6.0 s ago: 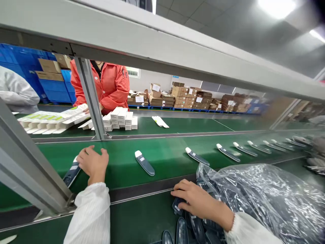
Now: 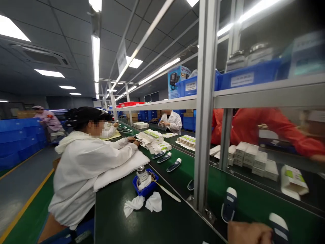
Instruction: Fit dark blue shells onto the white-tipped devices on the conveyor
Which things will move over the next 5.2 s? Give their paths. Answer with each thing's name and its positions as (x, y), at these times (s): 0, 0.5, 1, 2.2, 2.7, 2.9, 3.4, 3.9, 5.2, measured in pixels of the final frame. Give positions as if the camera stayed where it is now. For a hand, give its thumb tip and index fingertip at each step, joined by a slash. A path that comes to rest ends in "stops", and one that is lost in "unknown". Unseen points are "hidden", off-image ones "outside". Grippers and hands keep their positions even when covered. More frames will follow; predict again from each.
white-tipped blue device: (279, 229) (279, 229) outside hidden hidden hidden hidden hidden hidden
white-tipped blue device: (229, 205) (229, 205) (229, 205) outside outside outside hidden hidden hidden
white-tipped blue device: hidden (288, 210) (288, 210) (288, 210) (288, 210) (288, 210) (288, 210) (314, 238) hidden

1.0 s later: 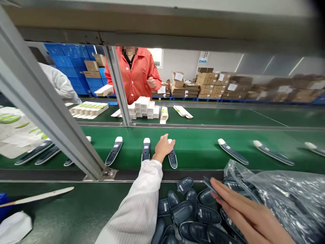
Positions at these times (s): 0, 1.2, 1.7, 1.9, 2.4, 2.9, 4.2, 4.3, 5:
white-tipped blue device: (172, 155) (237, 156) stops
white-tipped blue device: (146, 151) (165, 155) (174, 154) (176, 153) (223, 154) stops
white-tipped blue device: (114, 151) (114, 151) (114, 151) (114, 151) (114, 151) (163, 152) (199, 153) stops
white-tipped blue device: hidden (107, 148) (107, 148) (107, 148) (107, 148) (107, 148) (107, 148) (147, 153) (157, 152)
dark blue shell: hidden (189, 183) (174, 156) (176, 157) (228, 160) stops
dark blue shell: hidden hidden hidden hidden hidden (186, 170) (206, 159) stops
dark blue shell: hidden hidden hidden hidden hidden hidden (189, 179) (175, 166) (158, 158)
left hand: (173, 140)/(169, 135) (171, 136)/(166, 129) (175, 143)/(171, 140) (178, 144)/(174, 141) (178, 136)/(172, 129) (162, 142)/(161, 136) (150, 137)/(147, 131) (152, 141)/(151, 134) (163, 142)/(162, 140)

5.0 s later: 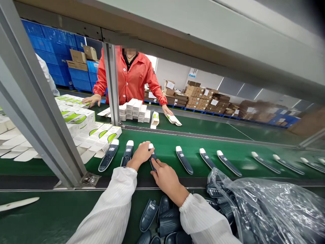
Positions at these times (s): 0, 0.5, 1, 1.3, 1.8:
white-tipped blue device: (153, 157) (165, 160) stops
white-tipped blue device: (127, 154) (127, 154) (142, 160) (148, 159) (157, 158)
dark blue shell: (154, 164) (167, 165) stops
dark blue shell: hidden hidden (177, 182) (152, 165) (160, 164)
left hand: (153, 148)/(152, 146) (159, 144)/(154, 137) (149, 148)/(148, 143) (153, 149)/(151, 144) (161, 150)/(158, 145)
right hand: (154, 172)/(153, 160) (168, 174)/(164, 164) (179, 182)/(178, 180) (158, 169)/(153, 161) (162, 171)/(157, 164)

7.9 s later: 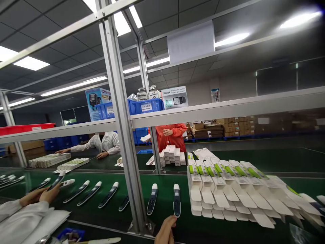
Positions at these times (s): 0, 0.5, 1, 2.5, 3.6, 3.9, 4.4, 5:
white-tipped blue device: (177, 200) (177, 200) (192, 197) (261, 181) stops
white-tipped blue device: (152, 199) (152, 199) (152, 199) (183, 193) (191, 188) stops
white-tipped blue device: hidden hidden (145, 187) (145, 187) (177, 198) (177, 195) (184, 193) (225, 184)
white-tipped blue device: hidden hidden hidden hidden (155, 195) (155, 195) (155, 195) (176, 199)
dark blue shell: hidden hidden (205, 214) hidden (268, 185) stops
dark blue shell: hidden hidden hidden hidden (182, 230) (177, 197) (186, 198) (229, 188)

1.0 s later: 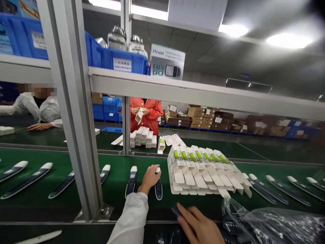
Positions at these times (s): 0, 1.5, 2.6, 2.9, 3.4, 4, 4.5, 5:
white-tipped blue device: (158, 184) (242, 179) stops
white-tipped blue device: (131, 182) (152, 185) (166, 184) stops
white-tipped blue device: (104, 175) (104, 175) (142, 186) (144, 186) (152, 184) (205, 179) stops
white-tipped blue device: hidden hidden (116, 184) (116, 184) (116, 184) (140, 185) (147, 185) (156, 186)
dark blue shell: (177, 212) hidden (248, 183) stops
dark blue shell: hidden hidden (145, 230) (144, 189) (153, 188) (209, 185) stops
dark blue shell: hidden hidden hidden hidden hidden hidden (186, 229) (156, 190)
left hand: (160, 172)/(160, 167) (157, 173)/(156, 167) (148, 171)/(146, 164) (151, 172)/(151, 170) (160, 174)/(158, 173) (145, 165)/(141, 161) (151, 172)/(151, 170) (158, 174)/(157, 172)
right hand: (178, 212)/(173, 200) (172, 196)/(166, 192) (162, 225)/(157, 220) (158, 192)/(153, 185) (160, 202)/(157, 192) outside (190, 229)/(187, 231) (164, 189)/(159, 181)

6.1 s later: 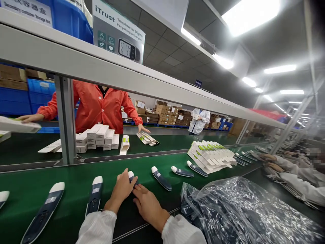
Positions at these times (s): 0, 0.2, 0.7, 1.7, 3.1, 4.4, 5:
white-tipped blue device: (134, 184) (141, 188) stops
white-tipped blue device: (94, 196) (94, 196) (96, 207) (127, 196) (187, 176) stops
white-tipped blue device: (44, 211) (44, 211) (44, 211) (44, 211) (143, 189) (172, 180) (172, 180)
white-tipped blue device: hidden hidden (67, 206) (67, 206) (67, 206) (114, 194) (129, 189)
dark blue shell: (137, 193) (144, 194) stops
dark blue shell: hidden hidden hidden (136, 223) (190, 181) stops
dark blue shell: hidden hidden hidden hidden (170, 208) (176, 185) (176, 185)
dark blue shell: hidden hidden hidden hidden hidden (176, 234) (138, 191)
left hand: (135, 176)/(130, 169) (125, 169)/(121, 161) (117, 182)/(117, 175) (134, 182)/(131, 173) (128, 177)/(128, 169) (127, 177)/(125, 172) (136, 176)/(134, 173)
right hand: (136, 202)/(130, 191) (141, 231)/(135, 216) outside (141, 219)/(134, 219) (149, 211)/(145, 208) (182, 231)/(167, 226) (141, 206)/(135, 204)

